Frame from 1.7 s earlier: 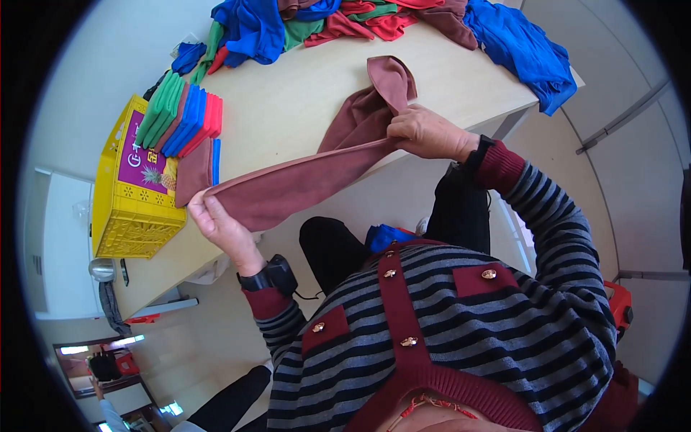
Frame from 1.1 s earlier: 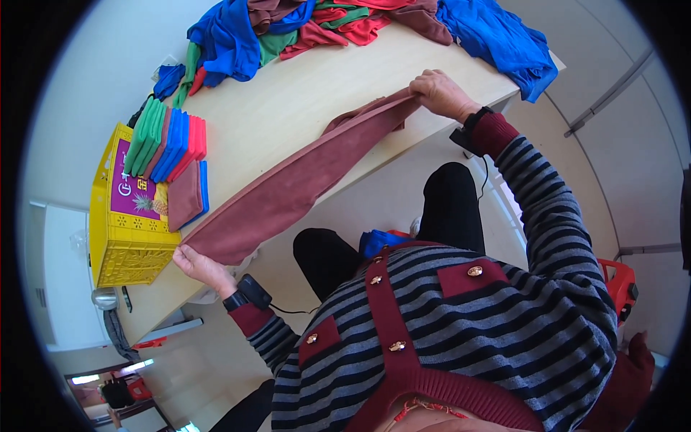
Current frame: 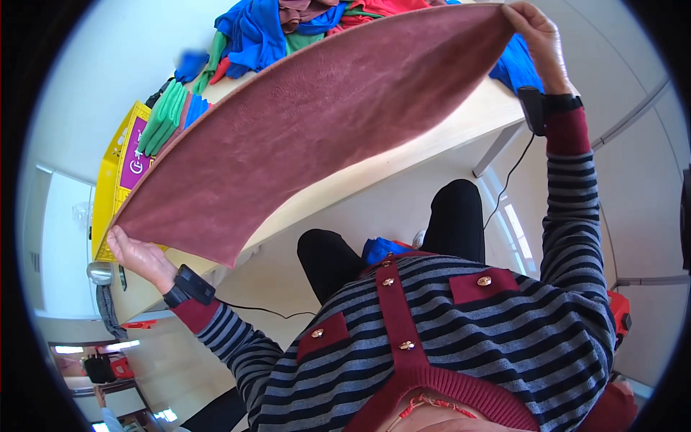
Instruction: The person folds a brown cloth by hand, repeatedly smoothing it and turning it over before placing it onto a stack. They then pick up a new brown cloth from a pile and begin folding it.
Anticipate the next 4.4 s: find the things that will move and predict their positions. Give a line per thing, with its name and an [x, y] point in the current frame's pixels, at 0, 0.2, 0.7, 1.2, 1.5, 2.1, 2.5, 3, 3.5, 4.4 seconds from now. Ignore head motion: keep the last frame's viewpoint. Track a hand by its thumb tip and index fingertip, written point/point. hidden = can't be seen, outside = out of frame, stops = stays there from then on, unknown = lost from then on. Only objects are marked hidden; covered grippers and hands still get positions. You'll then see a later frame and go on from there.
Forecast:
brown cloth: [302, 121] [316, 122] [327, 151] [329, 162] [339, 171] [317, 147] [336, 158] [343, 161] [345, 107] [293, 126]
left hand: [112, 227]/[112, 217] [127, 202]/[128, 193] [191, 162]/[195, 161] [275, 133]/[277, 138] [325, 147]/[322, 147] [339, 159]/[340, 150] [297, 112]/[294, 111] [310, 111]/[309, 111] [223, 58]/[224, 63] [186, 34]/[185, 32]
right hand: [505, 7]/[504, 13] outside/[502, 4] [425, 46]/[432, 52] [349, 113]/[351, 118] [336, 135]/[338, 142] [341, 140]/[341, 148] [355, 154]/[356, 157] [368, 169]/[368, 169] [454, 54]/[449, 50] [393, 111]/[388, 119]

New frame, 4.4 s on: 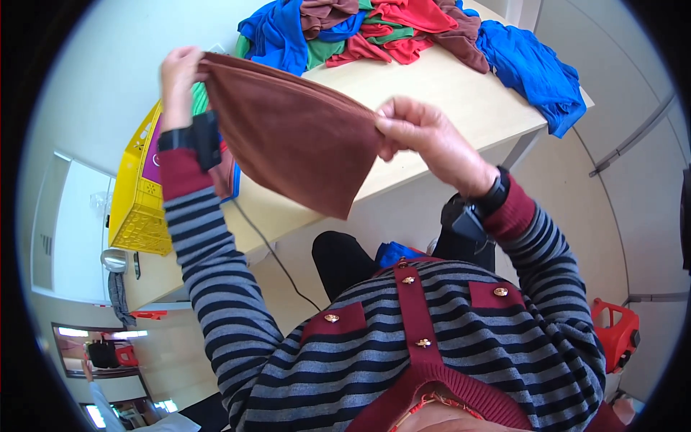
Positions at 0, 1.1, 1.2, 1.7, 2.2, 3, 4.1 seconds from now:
brown cloth: [297, 135] [337, 157] [333, 149] [324, 153] [332, 152] [342, 155] [340, 153]
left hand: [201, 48]/[201, 46] [340, 211]/[337, 196] [324, 207]/[320, 193] [270, 199]/[269, 193] [274, 181]/[276, 173] [292, 186]/[290, 181] [279, 177]/[273, 177]
right hand: [380, 122]/[376, 129] [408, 137]/[396, 133] [402, 131]/[391, 127] [384, 114]/[382, 111] [412, 120]/[412, 123] [421, 145]/[421, 149] [421, 137]/[420, 136]

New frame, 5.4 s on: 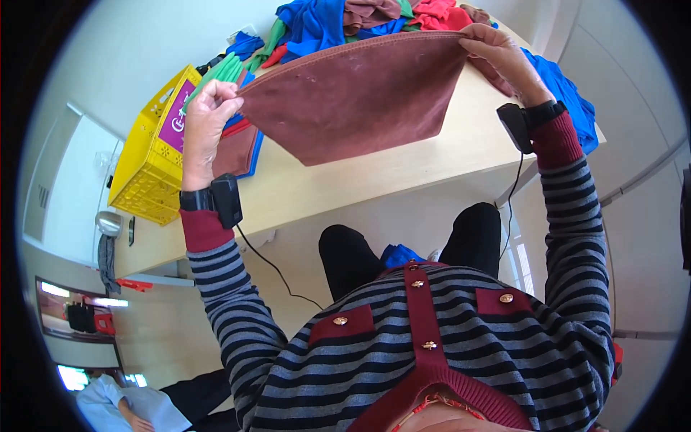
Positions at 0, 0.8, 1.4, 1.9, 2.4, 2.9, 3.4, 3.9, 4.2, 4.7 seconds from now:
brown cloth: [358, 97] [362, 115] [364, 124] [365, 131] [364, 135] [356, 107] [369, 86] [373, 122] [375, 138] [376, 145]
left hand: [238, 100]/[230, 101] [246, 106]/[236, 108] [254, 124]/[244, 125] [259, 135]/[249, 134] [258, 137]/[249, 136] [219, 114]/[222, 102] [259, 71]/[259, 67] [307, 171]/[306, 167] [316, 200]/[317, 194] [323, 190]/[323, 186]
right hand: [465, 42]/[456, 39] [467, 48]/[461, 46] [464, 58]/[458, 55] [461, 62]/[455, 59] [463, 65]/[458, 62] [474, 38]/[463, 34] [440, 17]/[438, 19] [450, 129]/[445, 126] [456, 158]/[450, 155] [436, 156]/[433, 151]

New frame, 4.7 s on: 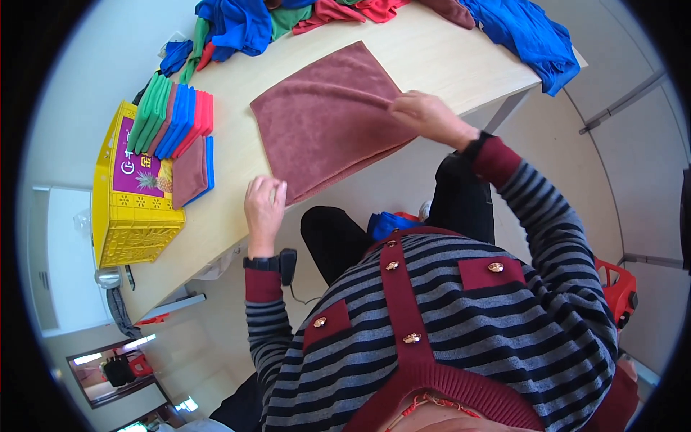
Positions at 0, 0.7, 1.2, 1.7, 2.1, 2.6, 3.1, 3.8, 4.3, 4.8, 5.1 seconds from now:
left hand: [284, 187]/[282, 182] [309, 151]/[292, 132] [306, 131]/[289, 112] unknown
right hand: [396, 118]/[392, 112] [359, 104]/[364, 79] [334, 96]/[337, 74] [347, 67]/[352, 48] [310, 91]/[309, 71] [367, 61]/[373, 44] [331, 128]/[332, 102] [390, 111]/[395, 89] [362, 138]/[360, 113] [362, 163]/[355, 152] [360, 165]/[356, 160]

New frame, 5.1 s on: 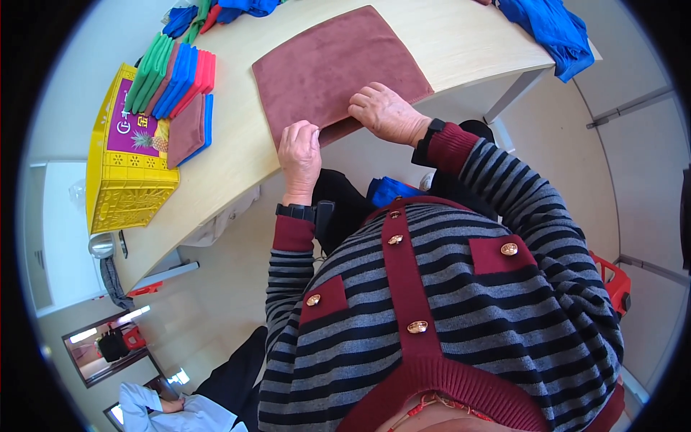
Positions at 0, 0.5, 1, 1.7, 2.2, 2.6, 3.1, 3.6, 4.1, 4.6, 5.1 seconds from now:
left hand: [317, 132]/[316, 130] [321, 149]/[319, 144] [310, 79]/[303, 65] [306, 62]/[293, 48] unknown
right hand: [363, 120]/[359, 114] [370, 125]/[365, 120] [329, 116]/[322, 93] [345, 135]/[330, 107] [349, 161]/[330, 135] [344, 85]/[341, 63] [392, 73]/[392, 50] [338, 75]/[340, 50] [336, 48]/[337, 27] [320, 46]/[320, 29] [376, 32]/[382, 16]

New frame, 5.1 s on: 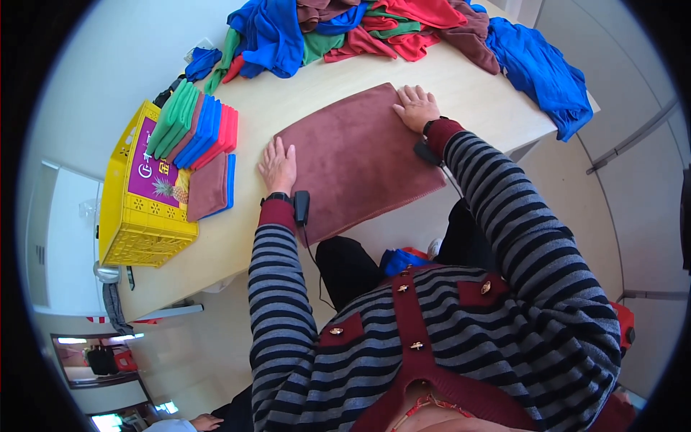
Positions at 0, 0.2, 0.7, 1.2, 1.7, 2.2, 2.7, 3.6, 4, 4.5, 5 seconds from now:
brown cloth: [356, 160] [356, 160] [356, 160] [356, 160] [356, 160] [355, 165] [355, 167] [351, 160] [350, 153] [334, 155] [341, 162]
left hand: [292, 148]/[276, 138] [291, 165]/[275, 153] [328, 189]/[314, 170] [312, 219]/[296, 201] [310, 246]/[302, 243] [305, 242]/[310, 243] [302, 239]/[299, 238] [296, 225]/[293, 215] [285, 220]/[283, 213] [230, 196]/[230, 190] [235, 145]/[238, 140]
right hand: [394, 107]/[399, 89] [408, 117]/[413, 96] [369, 164]/[371, 137] [446, 159]/[446, 138] [455, 178]/[458, 169] [444, 175]/[441, 180] [442, 170]/[441, 170] [435, 160]/[430, 152] [439, 150]/[434, 146] [448, 108]/[442, 104] [397, 70]/[393, 69]

